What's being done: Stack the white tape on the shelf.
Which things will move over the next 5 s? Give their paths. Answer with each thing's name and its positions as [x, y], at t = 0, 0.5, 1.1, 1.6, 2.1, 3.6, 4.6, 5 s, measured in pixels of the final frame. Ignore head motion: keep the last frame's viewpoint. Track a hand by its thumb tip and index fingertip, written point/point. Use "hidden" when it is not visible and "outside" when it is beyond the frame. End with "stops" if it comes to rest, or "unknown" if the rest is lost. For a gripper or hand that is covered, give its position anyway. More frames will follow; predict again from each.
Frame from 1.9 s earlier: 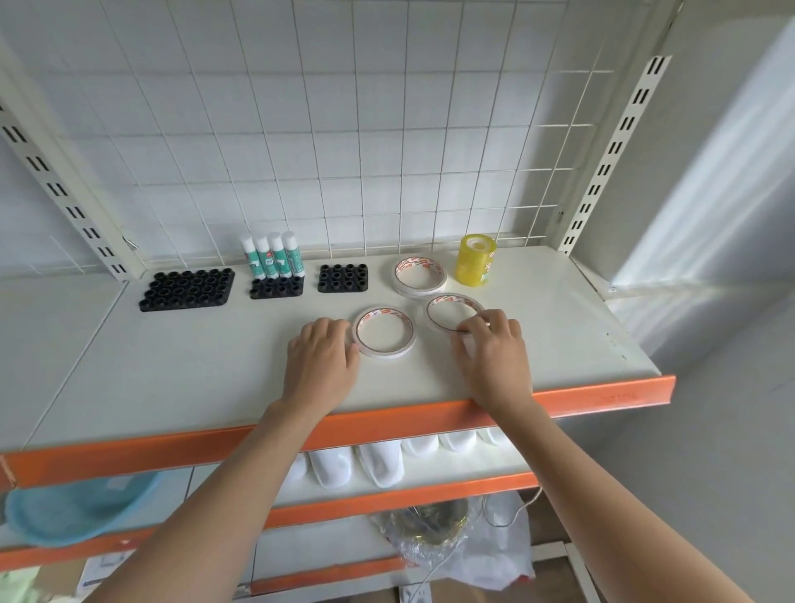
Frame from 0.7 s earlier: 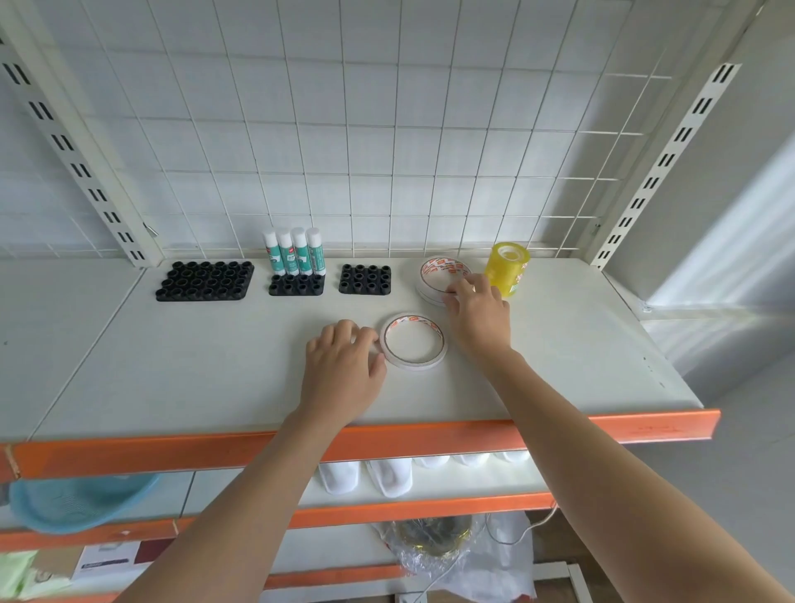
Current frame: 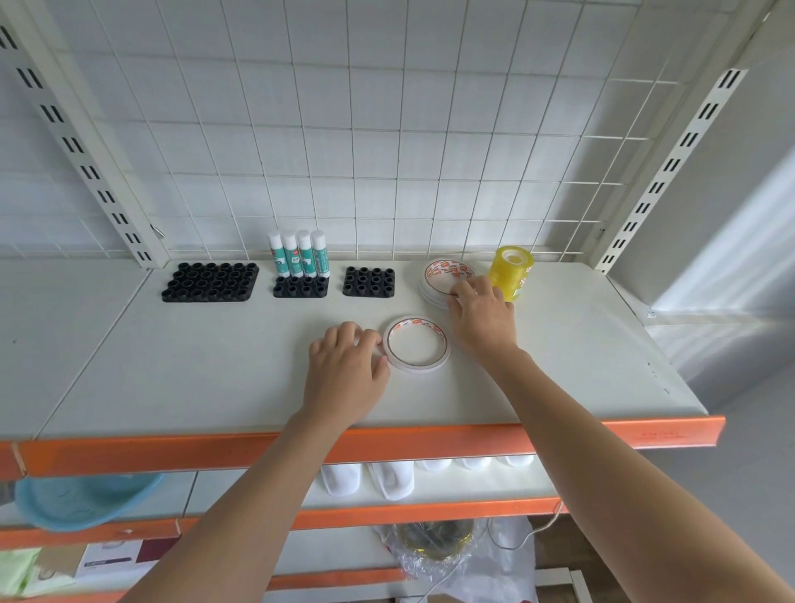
white tape roll: [416, 344] [415, 344] [449, 283] [449, 273] stops
right hand: [454, 297]/[456, 294] [423, 369]/[435, 355] [454, 315]/[467, 311] [452, 293]/[464, 290] [450, 294]/[462, 291] [443, 321]/[447, 300] unknown

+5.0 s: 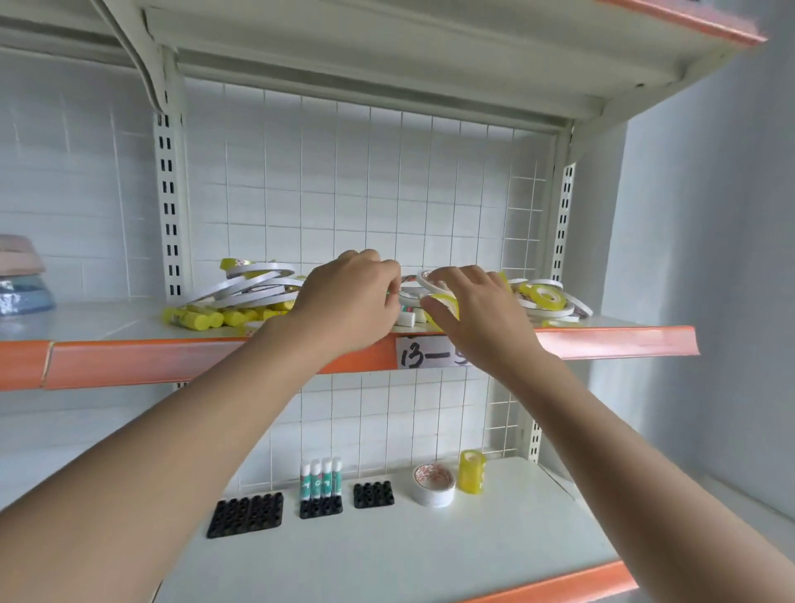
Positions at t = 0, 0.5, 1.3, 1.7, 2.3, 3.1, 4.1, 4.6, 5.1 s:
green and white glue stick: hidden hidden [417, 272] [407, 408] [410, 539] [395, 551] [367, 548] [351, 548] [322, 486]
yellow tape roll: [440, 311] [438, 311] [461, 284] [479, 403] [461, 538] [452, 547] stops
left hand: [392, 284]/[395, 286] [391, 319]/[401, 309] [424, 276]/[415, 265] [422, 413]/[412, 402] [417, 533]/[410, 537] [390, 539]/[384, 526] [352, 546]/[348, 540] [317, 569]/[318, 554] [301, 596]/[305, 596]
right hand: [422, 298]/[430, 276] [424, 301]/[421, 292] [461, 270]/[464, 261] [482, 396]/[487, 383] [466, 526]/[470, 522] [403, 569]/[406, 555] [369, 553]/[374, 536] [346, 565]/[352, 546] [318, 497]/[323, 469]

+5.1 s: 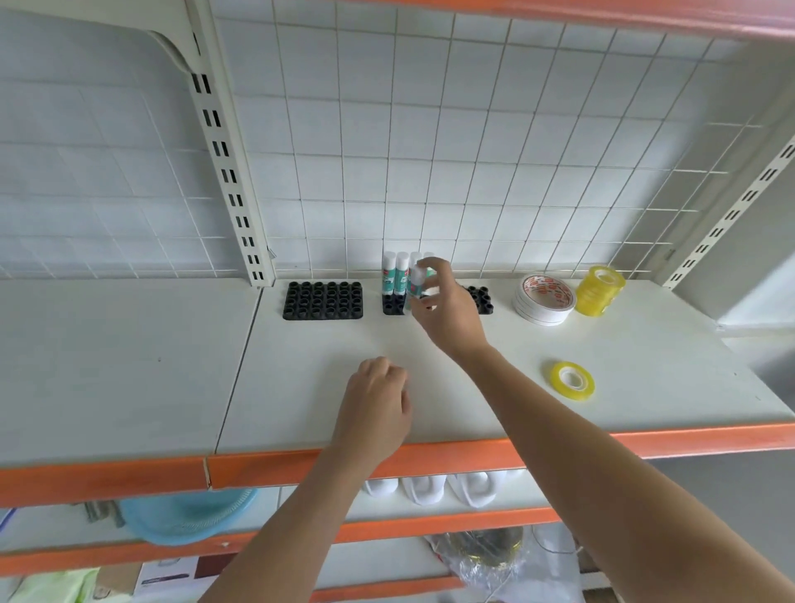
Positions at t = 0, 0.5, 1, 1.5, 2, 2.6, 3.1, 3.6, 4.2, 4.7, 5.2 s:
green and white glue stick: [415, 287] [392, 279] stops
yellow tape roll: [571, 380] [571, 380] [571, 380] [571, 380] [571, 380] [590, 376] [627, 359] [641, 273] [617, 274] stops
left hand: [395, 396]/[399, 396] [396, 398]/[401, 391] [396, 398]/[399, 391] [395, 402]/[396, 393] [396, 388]/[402, 380] [550, 401]/[552, 396] [584, 388]/[589, 379] stops
right hand: [412, 300]/[419, 269] [395, 281]/[396, 263] [391, 267]/[392, 268] [396, 268]/[397, 270] [437, 298]/[427, 283] [587, 399]/[588, 384] [621, 378]/[630, 364] [628, 285]/[635, 279] [608, 284]/[613, 277] stops

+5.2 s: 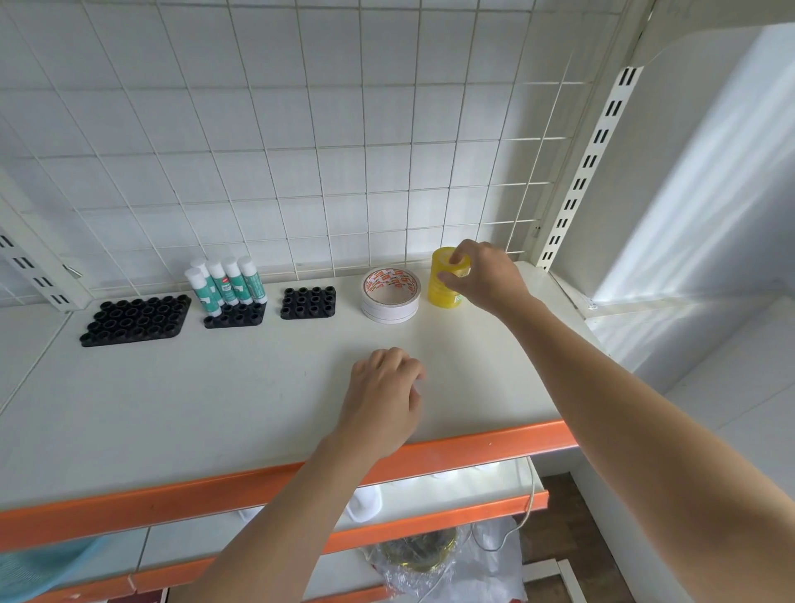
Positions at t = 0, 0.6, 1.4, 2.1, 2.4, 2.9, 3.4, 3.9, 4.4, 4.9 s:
white tape roll: hidden hidden outside outside outside outside hidden hidden hidden [367, 384]
white tape roll: hidden hidden hidden hidden hidden outside outside hidden hidden [210, 372]
left hand: [405, 391]/[416, 385] [404, 390]/[415, 380] [121, 355]/[155, 372] unknown
right hand: [440, 272]/[453, 263] [441, 280]/[453, 252] [262, 336]/[298, 235] unknown

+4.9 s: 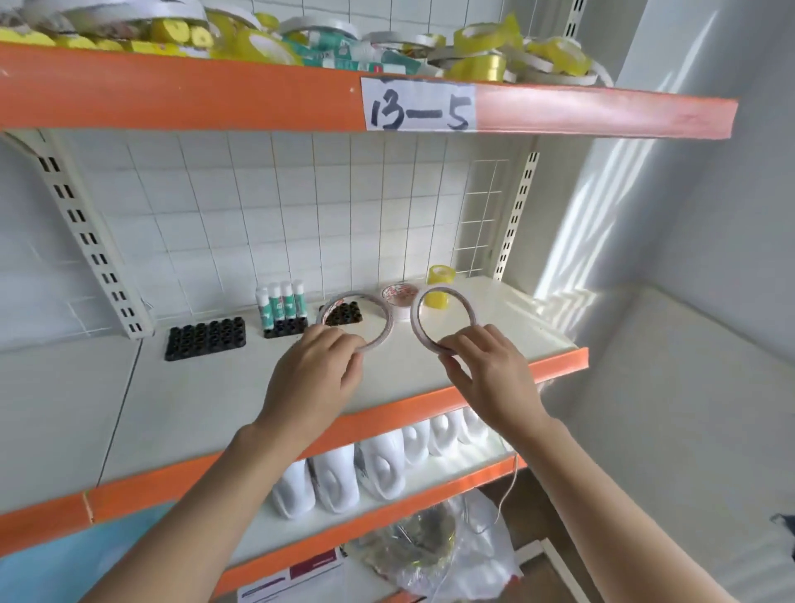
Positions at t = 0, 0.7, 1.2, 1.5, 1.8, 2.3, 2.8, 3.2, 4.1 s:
white tape roll: [443, 320] [446, 340] [444, 336] [441, 331] [428, 305] [402, 291] stops
white tape roll: [355, 322] [386, 351] stops
left hand: [351, 351]/[356, 349] [384, 376]/[388, 374] [368, 367]/[373, 352] [355, 371]/[356, 364] [355, 377]/[356, 370] stops
right hand: [447, 348]/[446, 345] [450, 358]/[448, 354] [450, 353]/[452, 348] [447, 348]/[447, 344] [434, 322]/[435, 322] [408, 305]/[410, 301] [403, 304]/[402, 302] [403, 302]/[406, 305] [408, 365]/[405, 363]

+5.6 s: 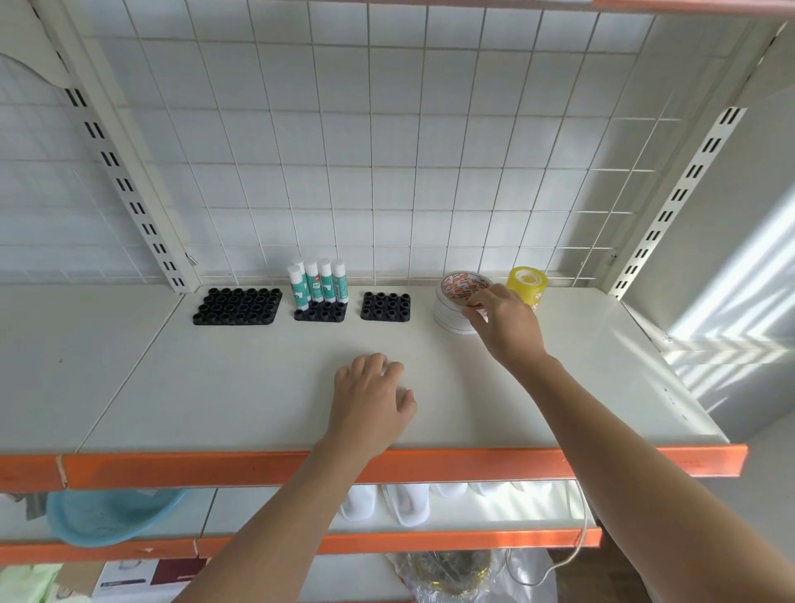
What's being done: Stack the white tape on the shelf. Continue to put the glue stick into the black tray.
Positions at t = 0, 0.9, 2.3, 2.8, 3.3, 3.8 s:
left hand: [403, 396]/[392, 385] [403, 395]/[392, 385] [393, 392]/[385, 385] [323, 341]/[326, 320] unknown
right hand: [467, 308]/[473, 305] [464, 311]/[469, 306] [458, 328]/[461, 294] [394, 338]/[411, 269] outside outside

